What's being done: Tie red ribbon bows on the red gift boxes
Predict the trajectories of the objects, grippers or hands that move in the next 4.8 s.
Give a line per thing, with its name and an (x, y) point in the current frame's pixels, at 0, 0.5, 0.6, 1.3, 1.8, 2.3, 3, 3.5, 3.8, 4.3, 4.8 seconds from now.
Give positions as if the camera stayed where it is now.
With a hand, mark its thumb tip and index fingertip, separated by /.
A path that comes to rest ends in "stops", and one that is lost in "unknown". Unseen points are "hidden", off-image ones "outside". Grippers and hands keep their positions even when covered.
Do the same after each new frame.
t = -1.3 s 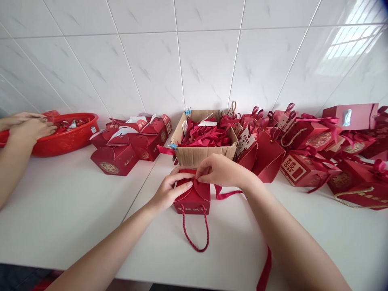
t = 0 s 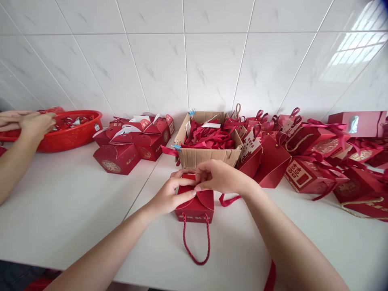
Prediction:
red gift box with red rope handle: (195, 203) (191, 201) (188, 199) (192, 198) (194, 199) stops
red satin ribbon: (235, 198) (232, 201) (233, 198) (236, 205) (237, 204) (240, 204) stops
left hand: (197, 191)/(203, 188) (194, 185)/(195, 186) (189, 180)/(190, 183) (188, 180)/(187, 185) (190, 179)/(189, 184) (192, 179)/(190, 183) stops
right hand: (198, 189)/(201, 185) (191, 166)/(198, 167) (210, 135)/(208, 148) (248, 116)/(249, 148) (253, 112)/(257, 155) (266, 113)/(270, 149) (277, 112)/(281, 153) (285, 107)/(281, 152) (283, 115)/(277, 147) (272, 145)/(279, 147) (290, 163)/(283, 149)

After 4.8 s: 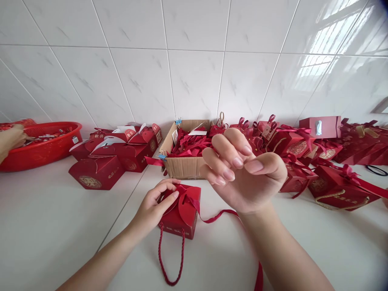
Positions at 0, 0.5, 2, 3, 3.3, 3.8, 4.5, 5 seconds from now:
red gift box with red rope handle: (181, 211) (181, 212) (179, 212) (178, 215) (178, 216) (173, 219) (173, 219) (170, 220)
red satin ribbon: (226, 211) (222, 214) (216, 217) (216, 219) (216, 219) (219, 219) (163, 219) hidden
left hand: (179, 192)/(177, 196) (179, 192)/(179, 194) (178, 192)/(176, 196) (177, 193)/(178, 196) (178, 193)/(177, 198) (161, 171)/(161, 175) (152, 198)/(139, 213) (166, 225)/(152, 220)
right hand: (249, 172)/(249, 159) (257, 185)/(256, 166) (216, 168)/(220, 188) (211, 173)/(221, 200) (212, 175)/(231, 204) (207, 151)/(216, 149) (179, 202)/(167, 200) unknown

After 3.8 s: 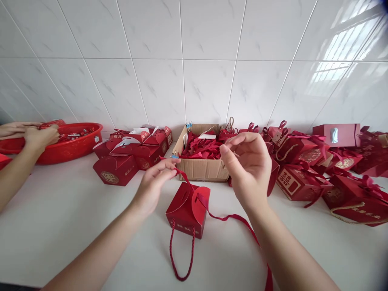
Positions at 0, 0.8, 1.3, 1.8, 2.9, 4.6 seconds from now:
red satin ribbon: (230, 217) (189, 204) hidden hidden (216, 201) (213, 206)
left hand: (177, 168)/(177, 172) (179, 187)/(171, 197) (180, 218)/(169, 211) (177, 200)/(177, 195) (177, 191)/(180, 186) (179, 186)/(179, 189)
right hand: (223, 150)/(232, 149) (204, 191)/(190, 190) unknown

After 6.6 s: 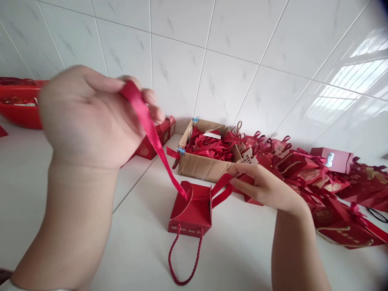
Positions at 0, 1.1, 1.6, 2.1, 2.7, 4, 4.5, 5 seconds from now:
red gift box with red rope handle: (191, 210) (191, 210) (191, 210) (197, 204) stops
red satin ribbon: (184, 193) (195, 197) (190, 190) (193, 185) (201, 185) (199, 170) (203, 180) (203, 184)
right hand: (232, 182)/(229, 187) (243, 173)/(245, 182) (256, 188)/(265, 192) (252, 189)/(265, 192) (271, 160)/(273, 178) (240, 138)/(238, 129) (238, 141)/(245, 127) (261, 126)/(259, 127)

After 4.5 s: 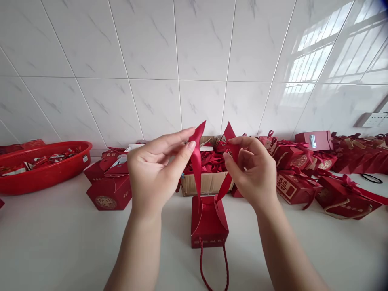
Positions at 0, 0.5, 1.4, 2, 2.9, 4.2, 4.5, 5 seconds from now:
red gift box with red rope handle: (209, 223) (209, 223) (213, 233) (211, 219) stops
red satin ribbon: (207, 202) (209, 213) (216, 221) (213, 204) (216, 205) (221, 169) (223, 168) (225, 166)
left hand: (196, 143)/(194, 130) (194, 141)/(176, 119) (188, 137)/(172, 126) (188, 136)/(172, 127) (192, 139)/(176, 128) (225, 160)/(212, 159) (226, 161)/(212, 162) (220, 168)/(222, 159)
right hand: (226, 158)/(228, 145) (239, 144)/(238, 144) (260, 139)/(262, 152) (257, 138)/(258, 150) (251, 142)/(249, 148) (224, 156)/(226, 173) (228, 156)/(219, 157) (230, 157)/(227, 168)

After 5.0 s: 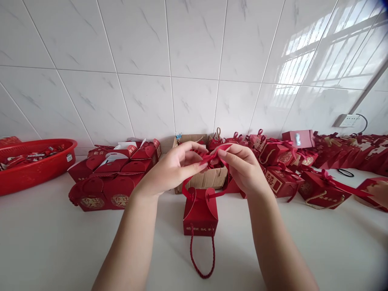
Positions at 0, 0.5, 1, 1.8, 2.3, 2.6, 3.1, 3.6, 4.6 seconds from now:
red gift box with red rope handle: (201, 213) (201, 213) (201, 213) (202, 214) (202, 214) (204, 218) (205, 218) (206, 221) (210, 227)
red satin ribbon: (210, 158) (206, 160) (208, 153) (205, 204) (206, 210) (206, 210) (206, 210) (209, 215) (213, 220)
left hand: (209, 163)/(211, 155) (206, 160)/(202, 166) (203, 159)/(205, 161) (135, 213)/(133, 209) (192, 196)/(191, 189) (196, 203)/(194, 193) (197, 204)/(188, 194) (198, 208)/(193, 197) (202, 214)/(196, 216)
right hand: (218, 152)/(215, 163) (214, 162)/(209, 165) (218, 155)/(209, 154) (270, 204)/(273, 212) (211, 205)/(209, 180) (206, 218)/(204, 190) (215, 202)/(214, 189) (218, 209)/(229, 220) (219, 213)/(230, 219)

